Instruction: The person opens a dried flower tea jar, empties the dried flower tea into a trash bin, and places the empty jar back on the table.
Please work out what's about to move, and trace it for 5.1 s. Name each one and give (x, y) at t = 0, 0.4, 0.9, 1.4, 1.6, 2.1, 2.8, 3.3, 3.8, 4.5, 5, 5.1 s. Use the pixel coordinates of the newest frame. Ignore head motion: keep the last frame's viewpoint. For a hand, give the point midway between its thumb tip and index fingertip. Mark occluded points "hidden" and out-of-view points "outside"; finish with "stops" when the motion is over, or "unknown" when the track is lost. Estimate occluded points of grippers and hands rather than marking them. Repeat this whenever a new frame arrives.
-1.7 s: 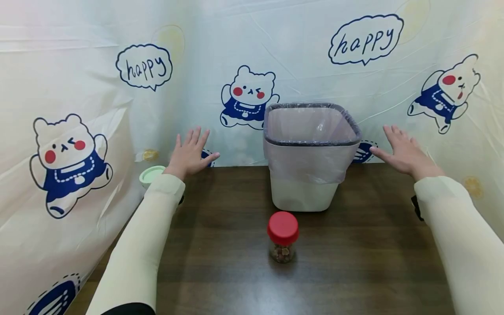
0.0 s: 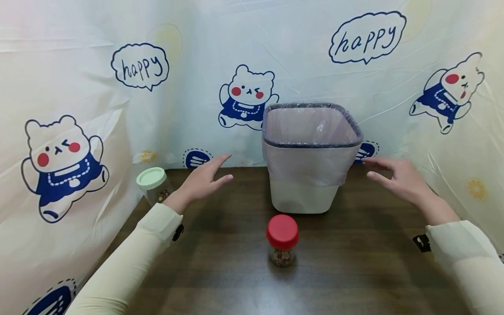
left hand: (225, 165) (229, 172) (243, 186) (256, 202) (261, 209) (270, 230) (279, 245) (282, 247) stops
right hand: (359, 167) (349, 177) (338, 188) (323, 200) (314, 206) (291, 221) (268, 230) (262, 233) stops

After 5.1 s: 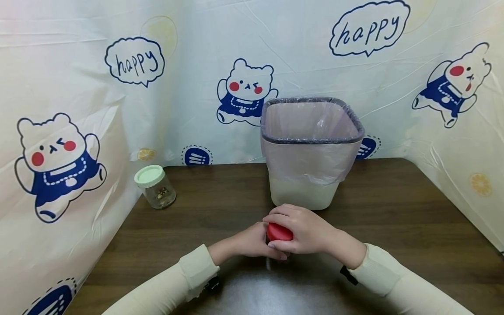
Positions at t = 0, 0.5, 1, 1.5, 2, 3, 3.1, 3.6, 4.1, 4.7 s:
right hand: (259, 234) (260, 233) (269, 230) (270, 233) (270, 233) (271, 234) (271, 232) (272, 235) (273, 235) (278, 229)

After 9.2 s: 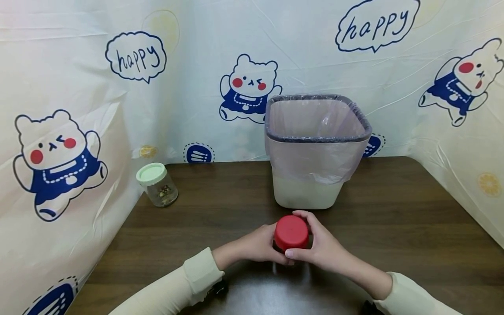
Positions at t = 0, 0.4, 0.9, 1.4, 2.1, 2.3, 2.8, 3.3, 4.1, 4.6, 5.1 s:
red jar lid: (291, 232) (292, 232) (292, 232) (293, 228) (299, 216) (303, 214) (313, 207) (321, 207) (327, 208) (326, 210) (325, 212)
right hand: (282, 232) (280, 234) (279, 235) (281, 231) (289, 218) (293, 214) (302, 206) (311, 206) (317, 209) (314, 212) (314, 213)

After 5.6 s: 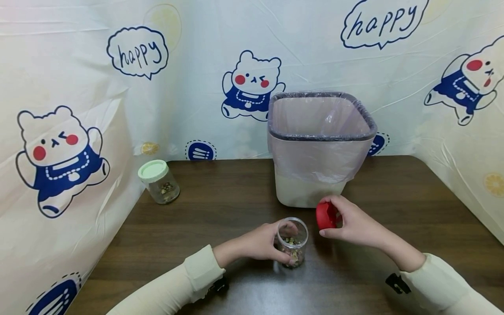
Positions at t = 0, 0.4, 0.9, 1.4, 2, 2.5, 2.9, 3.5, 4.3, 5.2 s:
red jar lid: (326, 216) (326, 218) (327, 224) (326, 226) (325, 229) (326, 229) (330, 231) stops
right hand: (313, 219) (312, 220) (315, 226) (315, 227) (313, 229) (312, 229) (310, 230) (315, 220) (348, 186) (374, 111)

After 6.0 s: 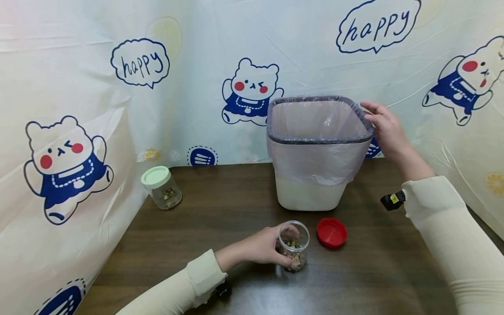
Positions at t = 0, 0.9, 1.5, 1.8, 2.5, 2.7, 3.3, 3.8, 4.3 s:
clear jar of dried flower tea: (293, 246) (290, 244) (279, 230) (273, 218) (258, 193) (252, 184) (244, 150) (244, 123) (249, 106)
left hand: (291, 250) (287, 247) (278, 233) (273, 221) (256, 194) (250, 183) (241, 145) (241, 122) (246, 108)

